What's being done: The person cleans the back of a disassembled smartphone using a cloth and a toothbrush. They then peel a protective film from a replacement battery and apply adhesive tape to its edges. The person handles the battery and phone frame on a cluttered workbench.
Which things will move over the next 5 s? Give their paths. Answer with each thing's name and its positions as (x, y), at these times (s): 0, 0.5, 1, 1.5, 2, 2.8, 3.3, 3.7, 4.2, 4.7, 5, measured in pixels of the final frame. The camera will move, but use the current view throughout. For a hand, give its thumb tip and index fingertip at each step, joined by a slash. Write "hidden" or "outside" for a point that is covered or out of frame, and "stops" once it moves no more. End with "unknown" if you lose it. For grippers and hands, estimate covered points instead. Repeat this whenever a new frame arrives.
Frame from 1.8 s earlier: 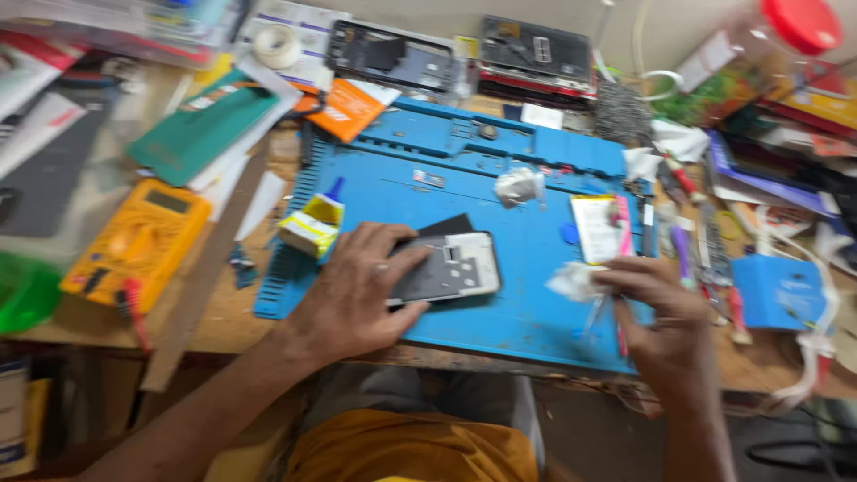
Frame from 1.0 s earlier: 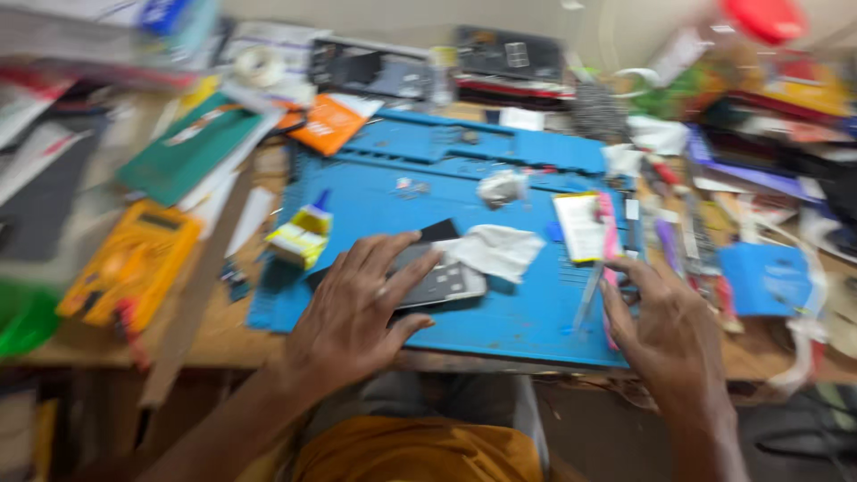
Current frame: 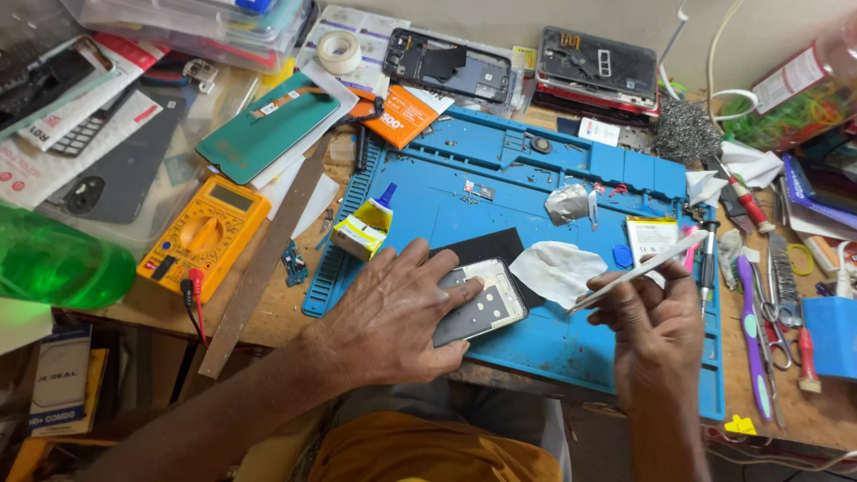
grey smartphone frame: (471, 305) (451, 306) (447, 307) (444, 307) (446, 308) (440, 308) (438, 310) (432, 310) (433, 313) (424, 321) (423, 324)
metal tweezers: (640, 269) (565, 304) (541, 306) (534, 304) (539, 292) (538, 287) (527, 296) (530, 273) (531, 272) (526, 277) (523, 284)
left hand: (456, 351)/(468, 288) (453, 363)/(451, 303) (454, 363)/(458, 303) (452, 358)/(464, 300) (449, 358)/(462, 298) (453, 357)/(466, 294) (451, 358)/(460, 298) stops
right hand: (620, 290)/(641, 264) (532, 295)/(534, 273) (517, 296)/(518, 275) (511, 298)/(511, 277) (511, 284)/(512, 266) (515, 282)/(517, 265) (504, 284)/(507, 268) (504, 273)/(506, 259) (512, 265)/(515, 257) (508, 270)/(511, 260) (501, 274)/(504, 262)

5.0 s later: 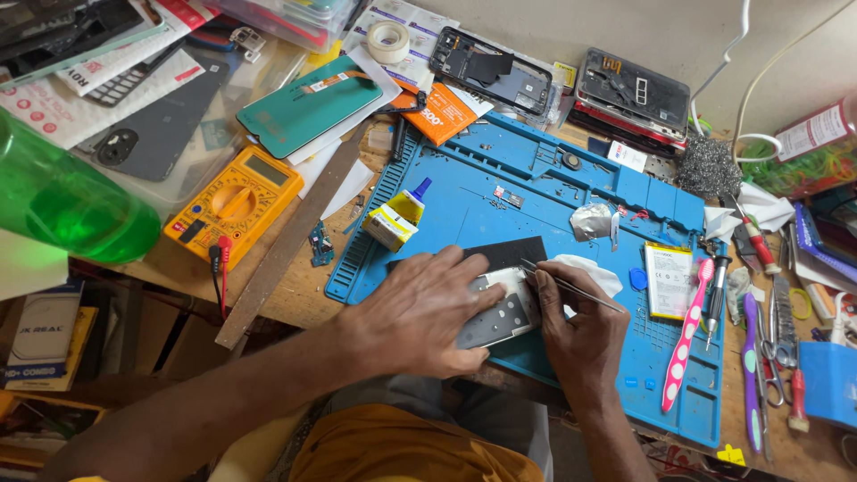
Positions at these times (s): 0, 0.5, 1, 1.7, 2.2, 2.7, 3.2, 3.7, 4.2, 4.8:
grey smartphone frame: (487, 312) (464, 313) (463, 316) (455, 317) (454, 317) (447, 320) (453, 313) stops
metal tweezers: (573, 287) (544, 300) (521, 304) (497, 306) (514, 290) (489, 294) (473, 302) (451, 301) (449, 310) (452, 315)
left hand: (475, 357)/(485, 295) (450, 366)/(427, 284) (451, 366)/(430, 288) (429, 370)/(401, 268) (430, 374)/(400, 269) (432, 371)/(399, 268) (432, 368)/(381, 267) (430, 372)/(356, 247) (433, 368)/(349, 243) (432, 368)/(351, 242)
right hand: (538, 274)/(541, 263) (506, 282)/(510, 271) (494, 288)/(498, 276) (473, 291)/(477, 279) (479, 280)/(483, 269) (456, 286)/(460, 276) (444, 289)/(449, 277) (421, 298)/(423, 285) (421, 304)/(418, 290) (423, 305)/(421, 291)

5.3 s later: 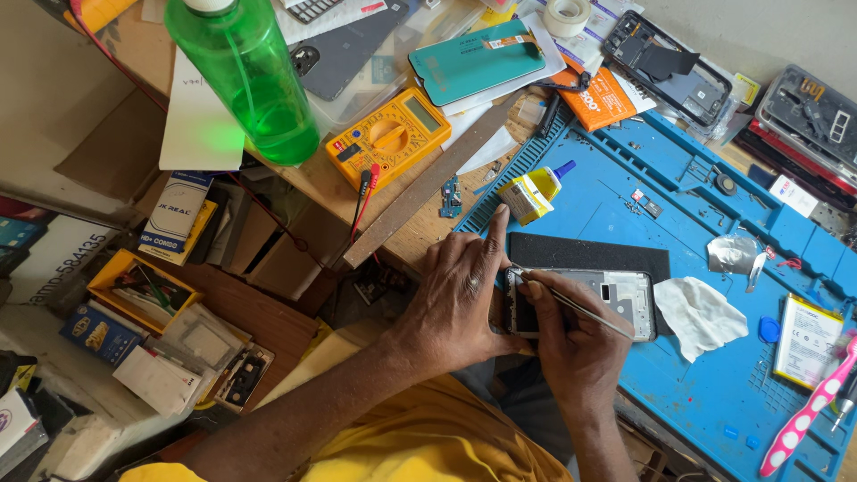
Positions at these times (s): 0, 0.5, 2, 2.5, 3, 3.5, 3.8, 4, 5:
grey smartphone frame: (580, 304) (575, 312) (614, 315) (618, 314) (619, 329) (619, 328) (610, 332) (613, 333) (610, 318)
metal tweezers: (573, 304) (701, 334) hidden (856, 418) stops
pink toothbrush: (810, 406) (810, 406) (654, 295) (658, 317) (669, 353) (750, 374) (758, 431) (734, 374) (730, 410)
left hand: (529, 351)/(495, 208) (529, 358)/(505, 215) (551, 337)/(571, 316) (553, 346)/(571, 316) (552, 358)/(570, 275) (550, 357)/(567, 272) (547, 362)/(564, 275) (547, 364)/(564, 279) (548, 355)/(567, 274)
right hand: (535, 288)/(535, 273) (660, 310)/(648, 308) (631, 327)/(619, 291) (670, 339)/(656, 300) (668, 390)/(667, 351) (729, 404)/(737, 369) (748, 452)/(742, 408) (718, 405)/(715, 361) (719, 457)/(725, 412)

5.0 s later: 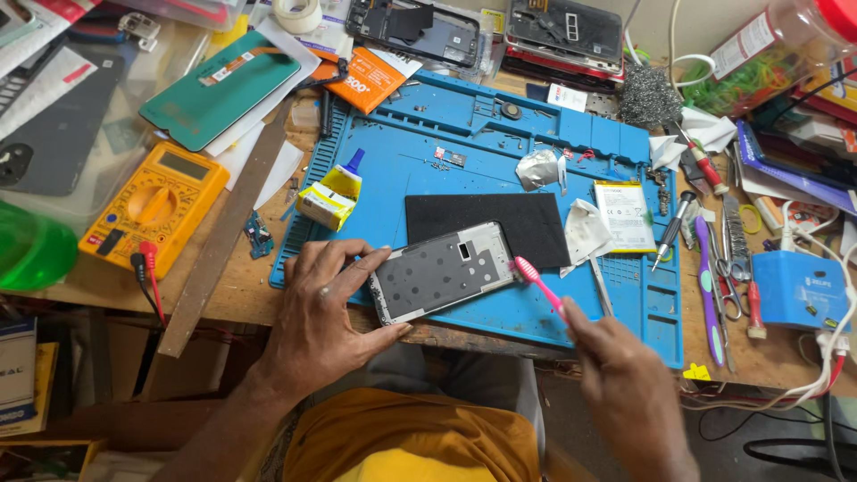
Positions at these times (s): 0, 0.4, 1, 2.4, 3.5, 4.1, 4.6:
metal tweezers: (601, 287) (601, 287) (601, 287) (601, 287) (601, 287) (601, 287) (619, 300)
pink toothbrush: (560, 308) (534, 358) (489, 329) (417, 319) (605, 301) (672, 306) (652, 293)
left hand: (404, 333)/(385, 252) (409, 333)/(388, 250) (406, 343)/(387, 251) (407, 343)/(373, 225) (409, 343)/(384, 244) (411, 335)/(391, 250) (427, 354)/(424, 239)
right hand: (583, 344)/(574, 304) (580, 375)/(558, 325) (516, 369)/(500, 335) (459, 355)/(434, 310) (626, 343)/(617, 308) (681, 339)/(684, 298) (631, 312)/(631, 282)

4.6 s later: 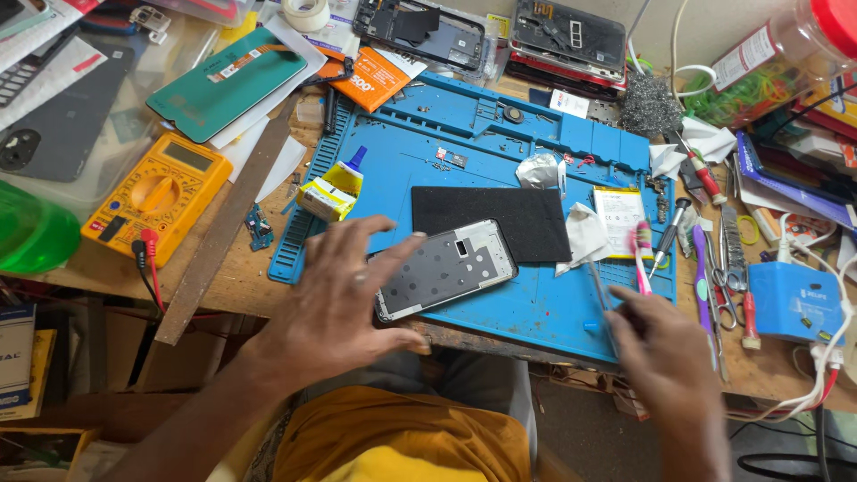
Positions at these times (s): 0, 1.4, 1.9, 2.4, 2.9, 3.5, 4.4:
grey smartphone frame: (445, 269) (471, 256) (474, 255) (471, 256) (474, 257) stops
metal tweezers: (601, 297) (567, 266) (554, 281) (567, 276) (566, 282) (558, 290) (537, 303)
left hand: (416, 349)/(415, 235) (448, 294)/(471, 258) (449, 292)/(469, 258) (446, 297)/(471, 257) (448, 305)/(470, 260) stops
right hand: (617, 313)/(619, 284) (531, 280)/(547, 265) (520, 292)/(534, 276) (528, 284)/(544, 271) (529, 285)/(541, 274) (515, 290)/(529, 281) (497, 303)/(511, 291)

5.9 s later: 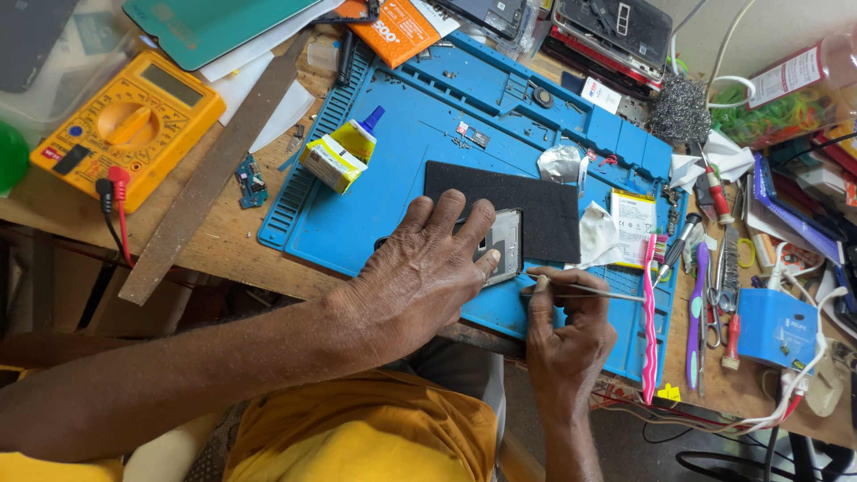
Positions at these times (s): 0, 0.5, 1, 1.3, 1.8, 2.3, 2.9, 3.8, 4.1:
metal tweezers: (589, 291) (588, 285) (591, 279) (600, 277) (590, 267) (575, 263) (571, 247) (576, 224) (577, 217)
left hand: (450, 299)/(483, 250) (451, 286)/(469, 256) (448, 291)/(460, 262) (450, 295)/(470, 256) (452, 281)/(481, 252) (449, 278)/(481, 248) stops
right hand: (543, 282)/(557, 276) (544, 278)/(559, 271) (545, 275)/(561, 270) (556, 272)/(570, 267) (551, 267)/(570, 256) (547, 261)/(556, 251) (547, 253)/(554, 243) (552, 234)/(558, 222) (553, 225)/(561, 216)

